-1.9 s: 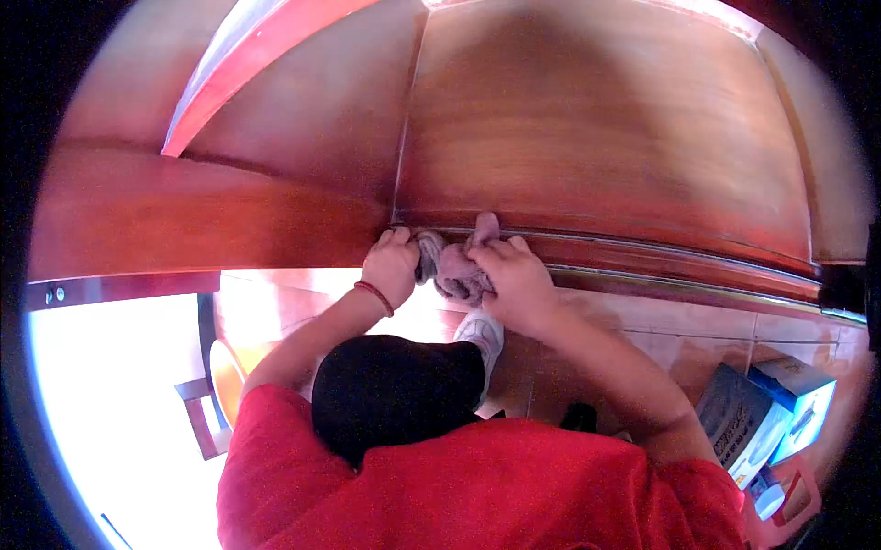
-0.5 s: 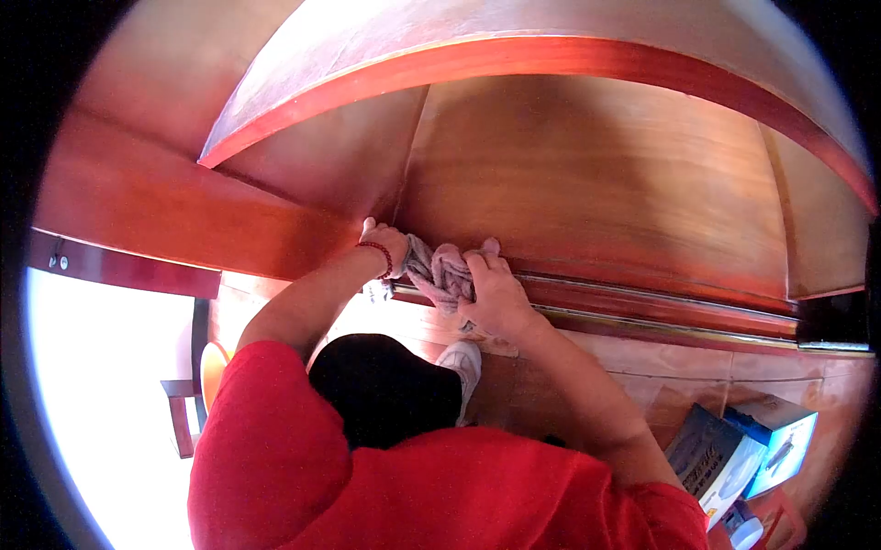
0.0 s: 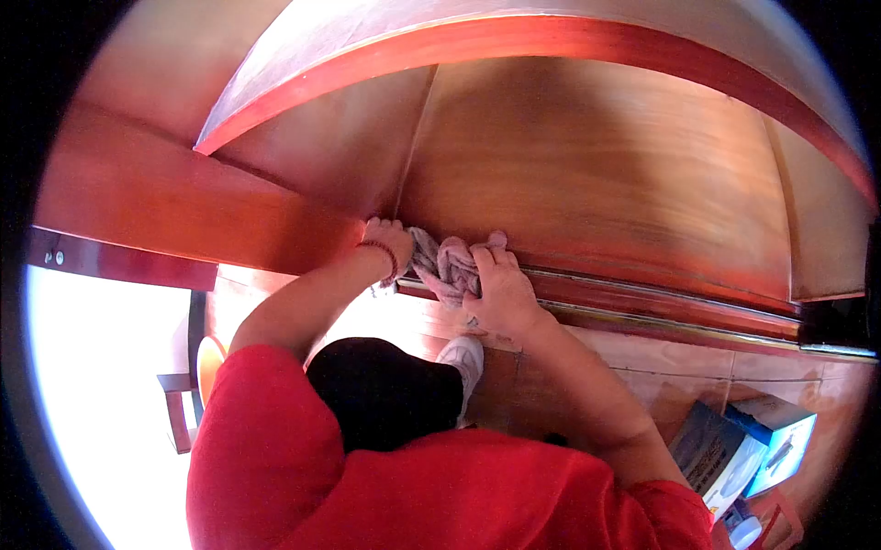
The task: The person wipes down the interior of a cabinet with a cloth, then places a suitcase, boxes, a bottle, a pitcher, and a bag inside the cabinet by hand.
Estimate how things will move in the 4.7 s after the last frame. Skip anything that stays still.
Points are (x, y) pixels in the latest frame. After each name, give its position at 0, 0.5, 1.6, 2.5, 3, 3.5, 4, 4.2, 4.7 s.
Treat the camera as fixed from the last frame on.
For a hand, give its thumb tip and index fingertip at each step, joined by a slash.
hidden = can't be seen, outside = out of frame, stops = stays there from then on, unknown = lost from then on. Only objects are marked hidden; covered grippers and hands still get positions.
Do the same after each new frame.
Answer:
gray-pink cleaning cloth: (445, 264) (444, 262) (432, 221) (352, 156) (305, 176) (338, 171) (337, 197) (267, 171) (472, 208)
left hand: (395, 258)/(394, 247) (392, 258)/(391, 247) (411, 203)/(439, 196) (353, 195)/(378, 178) (324, 190)/(348, 164) (347, 199)/(363, 173) (382, 239)/(378, 207) (372, 248)/(367, 217) (444, 247)/(461, 203)
right hand: (469, 293)/(476, 249) (471, 294)/(479, 250) (449, 232)/(462, 192) (345, 193)/(325, 188) (295, 146)/(281, 131) (328, 125)/(332, 112) (309, 169)/(305, 139) (275, 180)/(263, 143) (497, 166)/(509, 150)

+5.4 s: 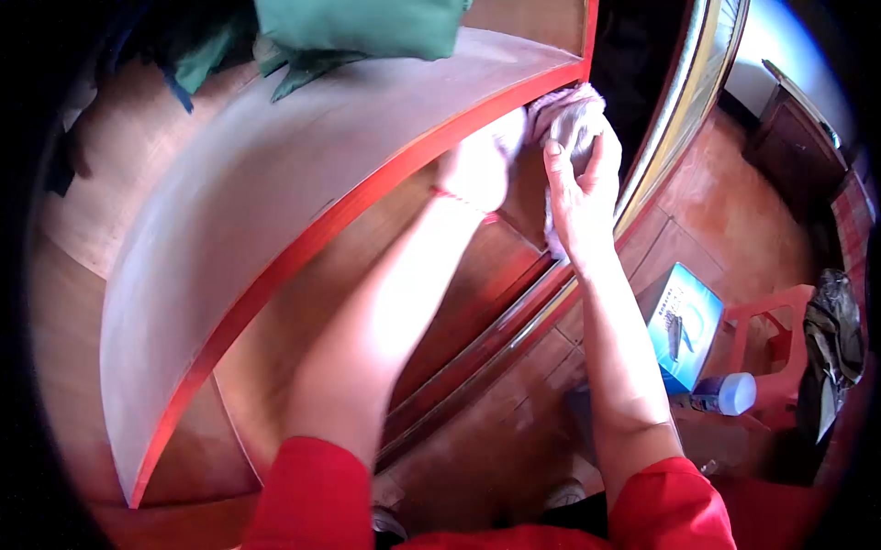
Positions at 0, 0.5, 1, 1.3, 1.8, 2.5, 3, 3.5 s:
gray-pink cleaning cloth: (567, 124) (543, 218) (496, 236) (511, 239) (523, 288) (498, 275) (405, 372) (346, 456)
left hand: (503, 103)/(505, 90) (515, 213)/(514, 204) (462, 213)/(430, 199) (502, 249)/(498, 219) (504, 303)/(511, 295) (497, 265)/(489, 247) (403, 393)/(398, 374) (318, 444)/(322, 439)
right hand: (558, 149)/(586, 122) (540, 239)/(555, 210) (497, 286)/(506, 243) (523, 278)/(518, 252) (511, 336)/(510, 322) (509, 278)/(509, 248) (427, 383)/(420, 364) (374, 466)/(367, 441)

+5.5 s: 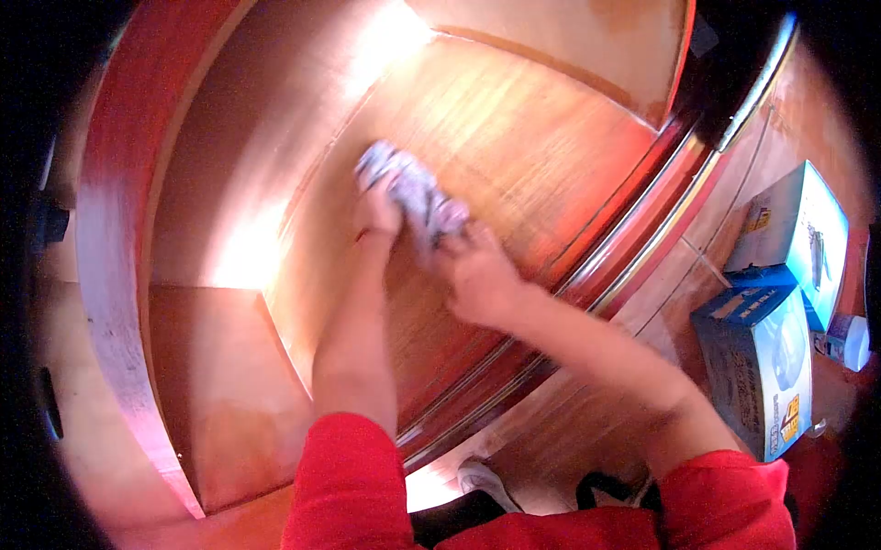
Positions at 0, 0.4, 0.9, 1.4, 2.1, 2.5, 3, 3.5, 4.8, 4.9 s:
gray-pink cleaning cloth: (416, 195) (340, 324) (451, 128) (550, 109) (462, 99) (495, 114) (492, 103) (411, 151) (315, 200) (296, 238)
left hand: (390, 187)/(393, 169) (317, 332)/(310, 324) (418, 125)/(410, 106) (541, 107)/(555, 95) (440, 55)/(438, 43) (460, 47)/(447, 32) (444, 46)/(439, 27) (355, 157)/(344, 144) (313, 181)/(309, 165) (321, 183)/(317, 166)
right hand: (460, 287)/(448, 253) (387, 352)/(381, 335) (513, 155)/(509, 148) (519, 186)/(513, 161) (492, 163)/(481, 135) (532, 185)/(529, 145) (521, 158)/(518, 129) (465, 206)/(457, 182) (298, 253)/(295, 252) (306, 248)/(305, 248)

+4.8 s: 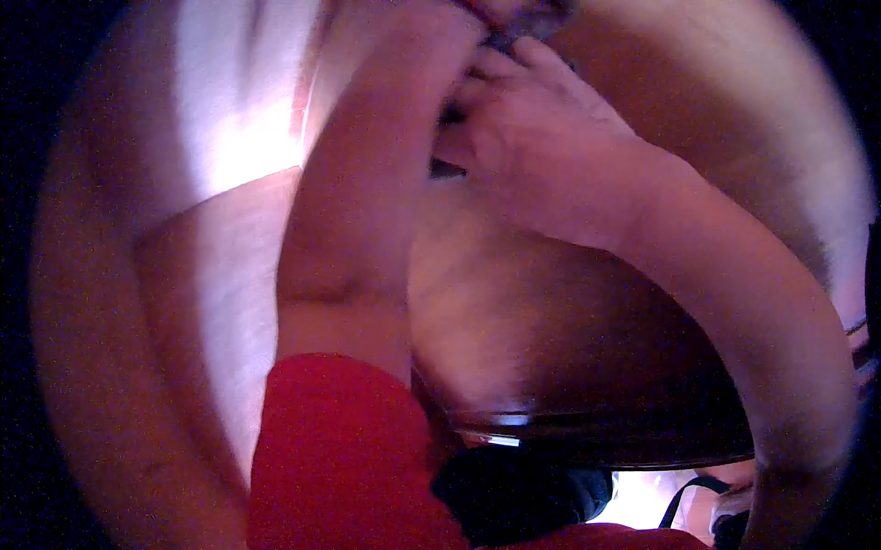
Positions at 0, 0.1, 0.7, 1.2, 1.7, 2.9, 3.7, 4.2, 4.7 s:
gray-pink cleaning cloth: (520, 25) (455, 113) (314, 178) (307, 201) (566, 154) (373, 413) (466, 21) hidden (339, 262)
left hand: outside outside (309, 223)/(294, 206) (279, 180)/(273, 173) outside (355, 382)/(344, 352) (478, 1)/outside unknown
right hand: (483, 159)/(467, 152) (496, 142)/(486, 139) (355, 136)/(345, 126) (329, 165)/(334, 164) (467, 335)/(460, 310) (403, 433)/(404, 413) (602, 143)/(595, 45) unknown

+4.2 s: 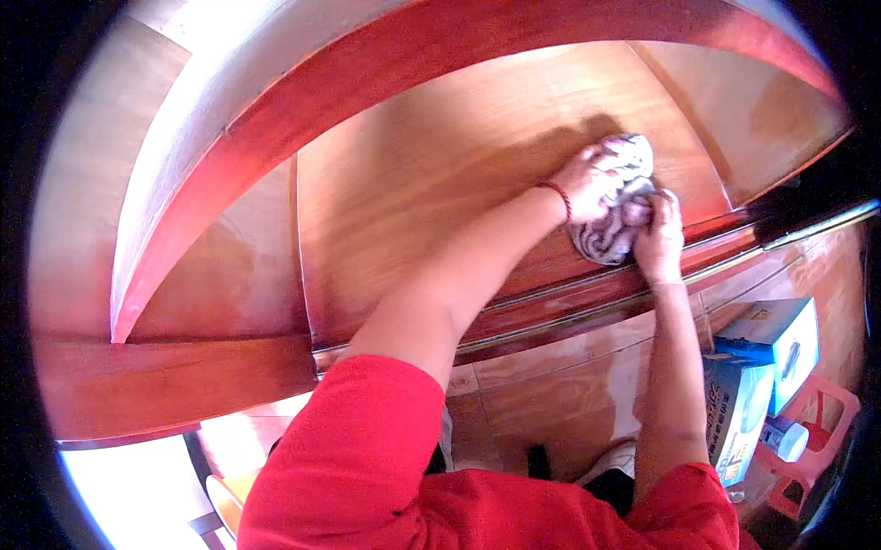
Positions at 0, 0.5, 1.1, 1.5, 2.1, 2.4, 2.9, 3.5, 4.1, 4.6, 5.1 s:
gray-pink cleaning cloth: (617, 206) (385, 226) (361, 308) (362, 278) (376, 310) (365, 335) (351, 342) (589, 298) (658, 249) (674, 220) (670, 230)
left hand: (610, 196)/(640, 173) (363, 219)/(353, 195) (315, 284)/(318, 288) (324, 300)/(315, 289) (362, 332)/(365, 324) (345, 340)/(371, 323) (347, 372)/(343, 357) (569, 333)/(575, 300) (601, 274)/(605, 241) (649, 259)/(653, 221) (646, 259)/(649, 221)
right hand: (642, 217)/(647, 192) (422, 273)/(421, 246) (430, 320)/(423, 306) (416, 292)/(405, 276) (425, 325)/(413, 315) (430, 351)/(410, 336) (382, 374)/(373, 363) (628, 292)/(624, 272) (722, 214)/(729, 197) (695, 153)/(692, 140) (713, 200)/(714, 197)

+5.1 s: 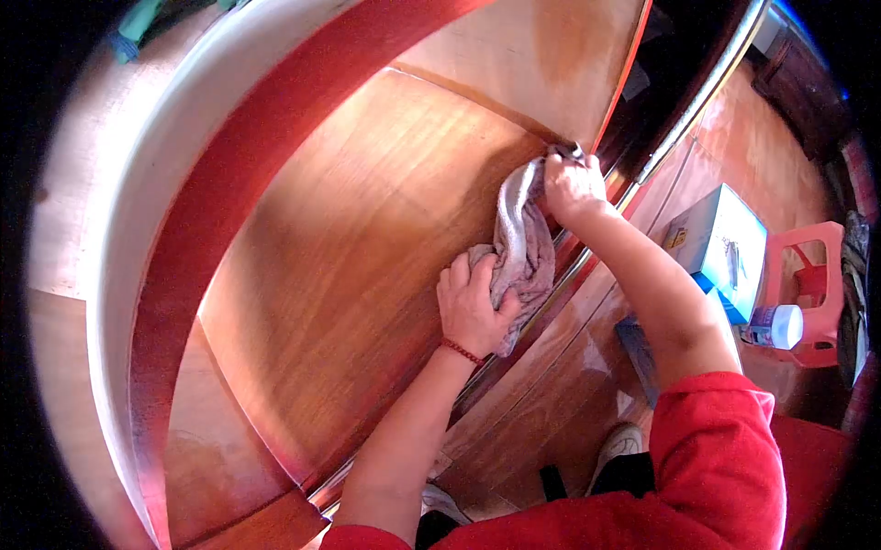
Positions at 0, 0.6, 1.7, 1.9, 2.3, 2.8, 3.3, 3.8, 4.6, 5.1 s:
gray-pink cleaning cloth: (522, 245) (506, 233) (502, 255) (494, 298) (401, 278) (482, 264) (502, 228) (438, 424) outside hidden
left hand: (507, 293)/(489, 258) (506, 290)/(487, 252) (502, 293)/(487, 264) (485, 314)/(474, 286) (383, 327)/(360, 294) (473, 301)/(458, 263) (500, 292)/(493, 243) (435, 546)/(408, 507) unknown
right hand: (555, 179)/(556, 173) (481, 143)/(476, 130) (510, 243)/(507, 219) (496, 269)/(505, 259) (474, 281)/(474, 242) (518, 250)/(513, 228) (528, 238)/(527, 207) (509, 311)/(478, 276) outside/(165, 482) unknown

